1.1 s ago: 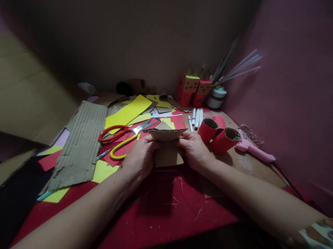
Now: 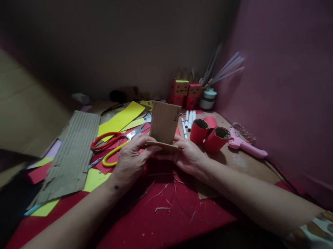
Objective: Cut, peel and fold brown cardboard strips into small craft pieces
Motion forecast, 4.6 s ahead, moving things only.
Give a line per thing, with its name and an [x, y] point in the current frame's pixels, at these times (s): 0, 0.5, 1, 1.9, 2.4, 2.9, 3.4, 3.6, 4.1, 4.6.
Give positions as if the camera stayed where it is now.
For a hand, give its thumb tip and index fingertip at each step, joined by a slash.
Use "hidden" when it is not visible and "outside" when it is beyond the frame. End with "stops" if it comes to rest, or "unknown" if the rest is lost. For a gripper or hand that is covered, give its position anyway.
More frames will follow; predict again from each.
folded brown cardboard strip: [164, 131] [156, 131] [156, 136] [164, 134] [170, 140] [165, 145] [158, 143] [156, 143] [148, 143] [157, 147]
left hand: [159, 145]/[161, 147] [159, 143]/[152, 141] [159, 144]/[156, 142] [167, 154]/[162, 156] [169, 162]/[167, 162] [161, 146]/[161, 142] [156, 141]/[158, 135] [161, 144]/[165, 141] [158, 142]/[159, 136] [165, 147]/[166, 141]
right hand: [168, 144]/[161, 136] [161, 144]/[157, 140] [160, 145]/[157, 139] [165, 138]/[163, 136] [160, 149]/[155, 141] [157, 155]/[156, 145] [158, 160]/[153, 154] [156, 161]/[152, 157] [161, 147]/[161, 147] [164, 144]/[170, 151]

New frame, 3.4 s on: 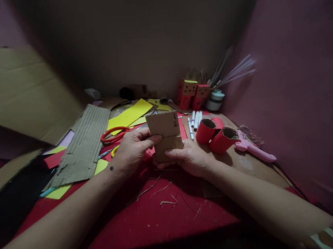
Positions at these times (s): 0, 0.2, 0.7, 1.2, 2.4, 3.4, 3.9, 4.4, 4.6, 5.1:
folded brown cardboard strip: [166, 138] [164, 138] [157, 138] [165, 142] [163, 129] [168, 128] [176, 136] [171, 136] [168, 141] [163, 145]
left hand: [164, 136]/[166, 131] [169, 139]/[173, 137] [166, 137]/[167, 132] [173, 142]/[174, 137] unknown
right hand: [166, 154]/[161, 149] [164, 155]/[160, 151] [170, 141]/[169, 142] [172, 139]/[177, 146] [169, 143]/[170, 152] [171, 144]/[168, 147] [173, 142]/[171, 137] [168, 152]/[165, 146] [166, 156]/[167, 154] [164, 162]/[164, 161]

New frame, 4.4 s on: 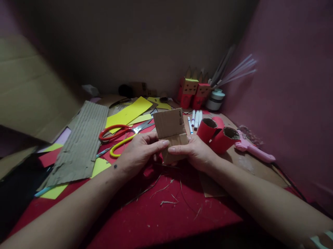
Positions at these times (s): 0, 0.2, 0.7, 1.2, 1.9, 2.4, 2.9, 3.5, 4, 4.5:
folded brown cardboard strip: [172, 136] [169, 140] [164, 144] [161, 144] [163, 138] [158, 137] [171, 126] [165, 132] [164, 137] [167, 137]
left hand: [171, 143]/[174, 140] [173, 145]/[175, 142] [172, 143]/[172, 140] [169, 143]/[168, 140] [180, 153]/[176, 135] [171, 143]/[174, 146] [166, 138]/[159, 129] [164, 129]/[166, 136] [170, 141]/[170, 138] [170, 142]/[171, 138]
right hand: [169, 152]/[166, 146] [167, 156]/[168, 153] [165, 162]/[165, 161] [167, 156]/[160, 159] [186, 137]/[177, 117] [178, 142]/[174, 119] [173, 138]/[166, 135] [173, 146]/[164, 141] [171, 144]/[167, 145] [171, 143]/[165, 142]

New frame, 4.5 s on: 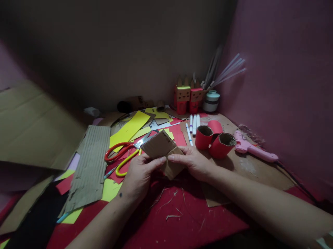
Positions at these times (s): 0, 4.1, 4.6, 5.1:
folded brown cardboard strip: [164, 153] [168, 155] [173, 163] [175, 168]
red and yellow handled scissors: [128, 154] [144, 183] [145, 181] hidden
left hand: [168, 158]/[169, 152] [144, 192]/[147, 188] [142, 187]/[147, 187] unknown

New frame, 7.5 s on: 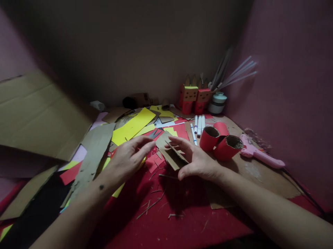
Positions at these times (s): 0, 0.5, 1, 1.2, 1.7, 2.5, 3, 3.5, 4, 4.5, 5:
folded brown cardboard strip: [175, 156] [184, 154] [177, 166] [169, 171] [170, 173] [175, 154] [179, 160] [170, 167] [174, 155] [177, 157] [178, 158]
left hand: [155, 144]/[155, 145] [174, 162]/[172, 153] [160, 165]/[154, 159] [157, 166]/[153, 158] [159, 165]/[158, 159] [162, 158]/[161, 156] [172, 163]/[168, 154] [167, 161]/[165, 149] [171, 158]/[166, 145] [171, 162]/[168, 166] [173, 163]/[167, 173]
right hand: [178, 181]/[170, 138] [187, 141]/[177, 136] unknown

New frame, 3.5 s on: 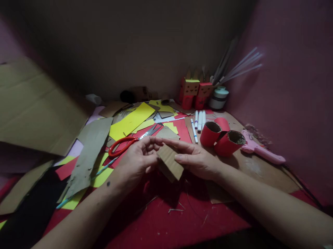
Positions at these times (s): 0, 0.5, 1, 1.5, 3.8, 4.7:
folded brown cardboard strip: [170, 163] [174, 151] [177, 153] [178, 153] [195, 133] [192, 136]
red and yellow handled scissors: [134, 141] [134, 141] [134, 141] [134, 141] [153, 159] [155, 158]
left hand: [167, 157]/[164, 145] [171, 154]/[166, 140] [170, 158]/[168, 161] [173, 159]/[166, 168] [152, 163]/[159, 141] [152, 165]/[160, 142]
right hand: [177, 156]/[164, 138] [176, 156]/[171, 142] [178, 153]/[174, 144] [181, 146]/[183, 141] [190, 137]/[191, 131] [189, 140]/[188, 131]

